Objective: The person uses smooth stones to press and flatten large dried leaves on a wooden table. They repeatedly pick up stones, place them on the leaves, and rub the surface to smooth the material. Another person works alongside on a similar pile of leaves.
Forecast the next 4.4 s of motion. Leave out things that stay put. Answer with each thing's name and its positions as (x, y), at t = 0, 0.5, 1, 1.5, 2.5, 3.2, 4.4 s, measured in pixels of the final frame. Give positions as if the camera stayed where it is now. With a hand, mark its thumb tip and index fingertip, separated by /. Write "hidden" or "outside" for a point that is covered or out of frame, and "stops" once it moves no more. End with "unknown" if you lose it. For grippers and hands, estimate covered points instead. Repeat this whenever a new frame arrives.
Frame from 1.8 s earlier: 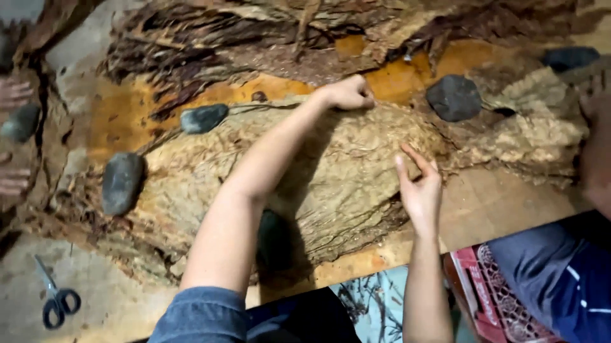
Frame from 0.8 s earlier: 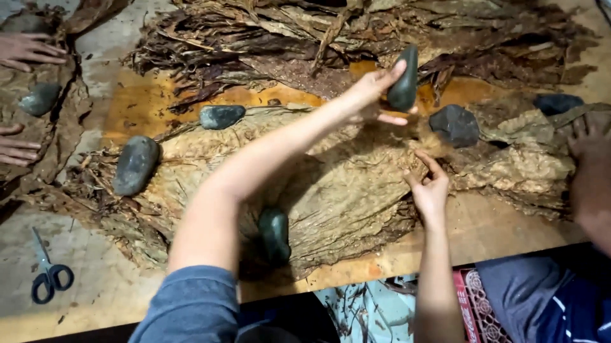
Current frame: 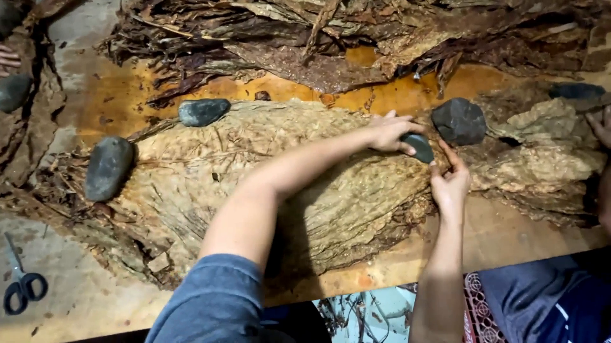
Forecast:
large tan dried leaf: (323, 21) (323, 21) (323, 21) (323, 21) (323, 21) outside (331, 179)
left hand: (416, 154)/(428, 135) (399, 169)/(406, 133) (225, 156)/(223, 125) (220, 152)/(220, 116) (217, 154)/(217, 138) (319, 71)/(312, 53) outside/(274, 328)
right hand: (432, 163)/(442, 138) (446, 159)/(449, 145) (309, 177)/(310, 144) (327, 159)/(324, 130) (316, 181)/(321, 146) (316, 177)/(322, 144) (326, 164)/(337, 149)

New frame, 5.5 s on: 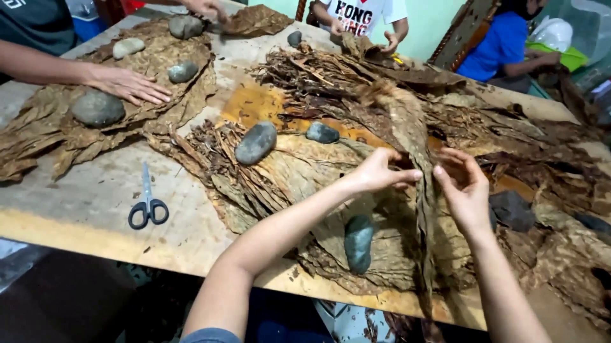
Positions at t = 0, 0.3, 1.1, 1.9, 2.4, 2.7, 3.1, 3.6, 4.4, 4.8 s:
large tan dried leaf: (420, 162) (400, 155) (395, 165) (369, 206) (419, 223) (419, 216) (390, 186) (393, 176) (387, 214) (402, 227)
left hand: (421, 175)/(415, 172) (404, 168)/(398, 156) (393, 180)/(382, 164) (351, 163)/(348, 155) (359, 201)/(378, 177) (371, 215)/(376, 214) (385, 195)/(380, 198) (386, 191)/(381, 183) (341, 218)/(331, 177) (391, 243)/(357, 198)
right hand: (436, 170)/(442, 152) (399, 158)/(407, 141) (382, 161)/(391, 152) (373, 188)/(385, 156) (464, 178)/(461, 182) (464, 170)/(456, 164) (404, 186)/(405, 199) (404, 181)/(406, 183) (435, 213)/(438, 213) (412, 186)/(409, 181)

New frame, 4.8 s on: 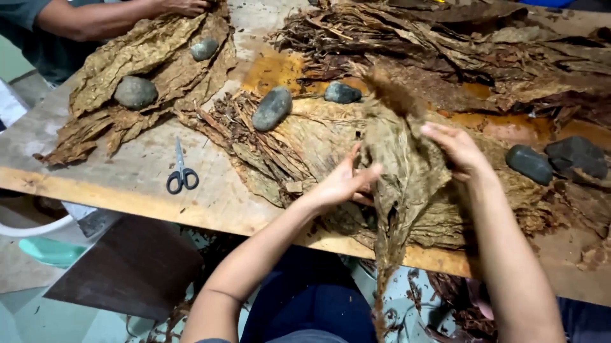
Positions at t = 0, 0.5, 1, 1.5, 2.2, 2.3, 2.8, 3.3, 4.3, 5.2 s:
large tan dried leaf: (403, 167) (398, 154) (399, 181) (412, 165) (407, 173) (404, 177) (425, 194) (422, 180) (416, 173) (391, 209)
left hand: (383, 179)/(359, 144) (376, 142)/(371, 135) (333, 167)/(330, 171) (359, 132)/(355, 116) (384, 112)/(387, 125) (374, 114)/(375, 128) (387, 144)/(378, 90) (405, 103)/(403, 77) (391, 185)/(389, 163) (357, 222)/(372, 183)
right hand: (423, 128)/(424, 124) (434, 125)/(431, 115) (475, 145)/(471, 149) (483, 123)/(491, 152) (472, 112)/(498, 136) (468, 120)/(470, 127) (491, 119)/(479, 127) (483, 159)/(488, 180) (470, 198)/(476, 203) (405, 185)/(397, 168)

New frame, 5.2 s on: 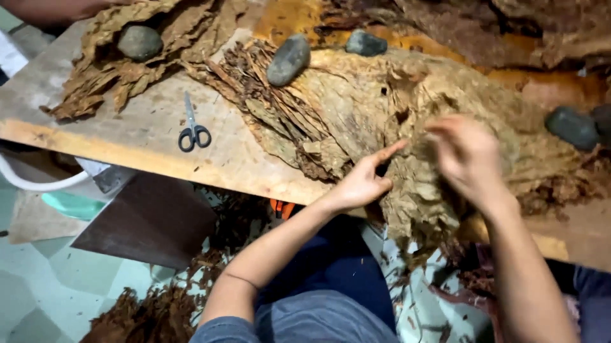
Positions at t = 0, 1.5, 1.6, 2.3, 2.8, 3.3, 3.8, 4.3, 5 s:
large tan dried leaf: (425, 167) (422, 168) (424, 167) (459, 145) (422, 162) (477, 76) (496, 100) (469, 129) (461, 112)
left hand: (386, 181)/(404, 139) (386, 167)/(377, 120) (386, 171)/(387, 134) (388, 213)/(398, 159) (374, 212)/(381, 180) (434, 208)/(449, 191) (383, 86)/(388, 65) (360, 83)/(359, 60) (337, 75)/(332, 69)
right hand: (444, 141)/(438, 122) (379, 195)/(401, 130) (387, 195)/(420, 128) (549, 140)/(530, 147) (460, 192)/(458, 183) (501, 108)/(543, 91) (490, 162)/(518, 145) (376, 92)/(370, 84) (348, 33)/(347, 44)

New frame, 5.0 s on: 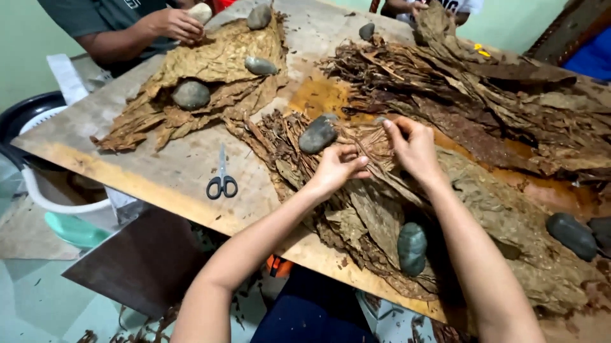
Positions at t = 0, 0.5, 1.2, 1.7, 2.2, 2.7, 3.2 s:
gray oblong stone: (319, 133) (319, 133) (319, 133) (319, 133) (323, 133) (323, 135) (287, 130)
large tan dried leaf: (482, 210) (485, 213) (448, 208) (468, 206) (479, 198) (479, 218) (452, 193)
left hand: (370, 157)/(365, 149) (373, 164)/(365, 153) (375, 180)/(368, 173) (360, 169)/(353, 143) (335, 147)/(318, 121) (331, 149)/(317, 128) (296, 125)/(280, 119)
right hand: (385, 124)/(382, 133) (387, 125)/(395, 126) (395, 146)/(399, 140) (363, 174)/(368, 147) (366, 160)/(369, 127) (367, 171)/(370, 140) (334, 162)/(332, 129)

